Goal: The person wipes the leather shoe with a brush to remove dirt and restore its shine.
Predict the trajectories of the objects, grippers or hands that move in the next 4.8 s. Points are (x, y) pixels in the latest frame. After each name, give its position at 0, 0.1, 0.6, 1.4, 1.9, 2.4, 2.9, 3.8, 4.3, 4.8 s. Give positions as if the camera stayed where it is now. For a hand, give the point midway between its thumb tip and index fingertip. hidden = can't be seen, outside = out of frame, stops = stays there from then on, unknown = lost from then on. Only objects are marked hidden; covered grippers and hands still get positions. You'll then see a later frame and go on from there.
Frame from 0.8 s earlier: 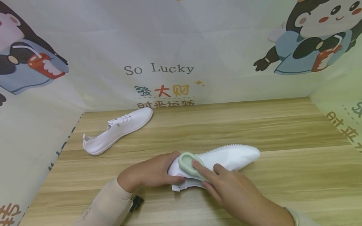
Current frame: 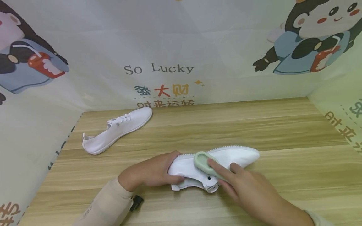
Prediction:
white leather shoe: (216, 158) (219, 158) (207, 166) (212, 165) (206, 171) (213, 162) (212, 161) (209, 170) (213, 170) (207, 172)
light green shoe brush: (209, 166) (211, 166) (226, 164) (242, 161) (221, 164) (195, 165) (195, 164) (229, 165) (238, 167) (225, 169)
right hand: (206, 168) (209, 168) (223, 166) (237, 161) (219, 166) (193, 167) (193, 166) (225, 169) (235, 172) (222, 173)

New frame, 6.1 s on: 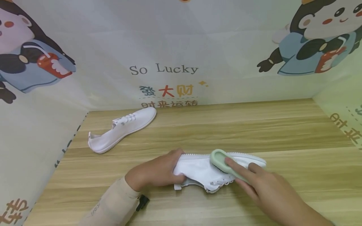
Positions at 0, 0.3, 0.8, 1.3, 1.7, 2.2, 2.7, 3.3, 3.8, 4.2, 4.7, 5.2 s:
white leather shoe: (212, 171) (215, 169) (216, 168) (209, 162) (208, 150) (216, 127) (220, 121) stops
white leather shoe: (122, 129) (122, 129) (122, 129) (122, 129) (122, 129) (122, 129) (122, 129) (122, 129) (122, 129) (122, 129) (122, 129) (132, 128)
light green shoe brush: (226, 164) (237, 163) (243, 163) (224, 154) (227, 154) (232, 152) (233, 151) (231, 153) stops
left hand: (181, 163) (182, 162) (182, 162) (183, 154) (182, 147) (188, 134) (195, 126) (188, 119) (181, 117) (150, 112) (125, 122) (125, 125)
right hand: (223, 168) (233, 166) (238, 165) (221, 157) (224, 157) (227, 154) (229, 152) (227, 154) stops

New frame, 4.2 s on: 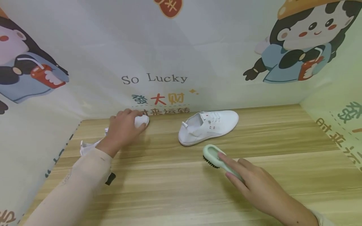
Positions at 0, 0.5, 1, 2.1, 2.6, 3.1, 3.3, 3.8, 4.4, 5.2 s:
white leather shoe: (103, 142) (103, 142) (120, 135) (145, 161) (170, 164) (190, 161) (196, 160) (210, 163) (206, 164) (202, 165)
light green shoe brush: (219, 159) (219, 161) (219, 160) (221, 157) (225, 153) (229, 150) stops
left hand: (142, 119) (117, 129) (117, 132) (138, 161) (161, 167) (180, 165) (186, 164) (199, 166) (194, 161) (178, 168)
right hand: (215, 160) (214, 160) (215, 160) (217, 157) (220, 154) (224, 151) stops

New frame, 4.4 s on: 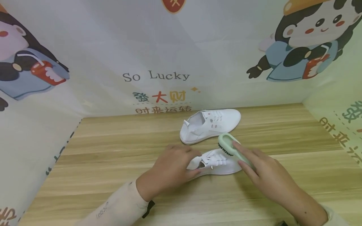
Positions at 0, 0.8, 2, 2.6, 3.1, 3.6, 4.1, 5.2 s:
white leather shoe: (209, 164) (207, 166) (210, 167) (220, 165) (215, 164) (215, 162) (215, 162) (221, 162)
light green shoe brush: (234, 148) (233, 149) (230, 148) (210, 168) (198, 172) (196, 168) (187, 170) (211, 166)
left hand: (196, 160) (179, 167) (181, 169) (179, 161) (177, 158) (178, 161) (180, 169) (179, 169)
right hand: (227, 149) (227, 150) (226, 152) (208, 171) (197, 175) (194, 170) (187, 173) (207, 171)

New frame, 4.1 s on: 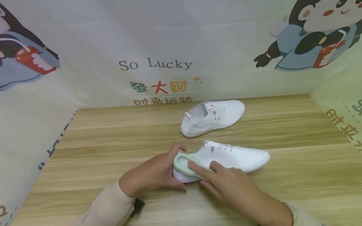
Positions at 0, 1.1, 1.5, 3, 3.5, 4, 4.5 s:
light green shoe brush: (190, 166) (215, 162) (196, 168) (215, 167) (197, 167) (214, 163) (233, 160)
right hand: (190, 170) (211, 167) (195, 172) (212, 170) (196, 170) (212, 167) (231, 164)

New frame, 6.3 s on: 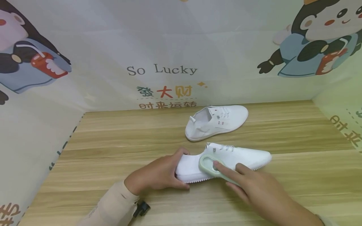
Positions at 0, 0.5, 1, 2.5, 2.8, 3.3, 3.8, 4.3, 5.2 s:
white leather shoe: (225, 159) (222, 159) (226, 157) (225, 158) (222, 159) (222, 158) (222, 157) (213, 164) (219, 162)
light green shoe brush: (215, 168) (207, 168) (226, 164) (218, 167) (204, 168) (197, 168) (212, 165) (229, 164) (261, 165)
right hand: (213, 171) (206, 171) (224, 168) (216, 168) (201, 169) (195, 169) (209, 166) (227, 166) (255, 167)

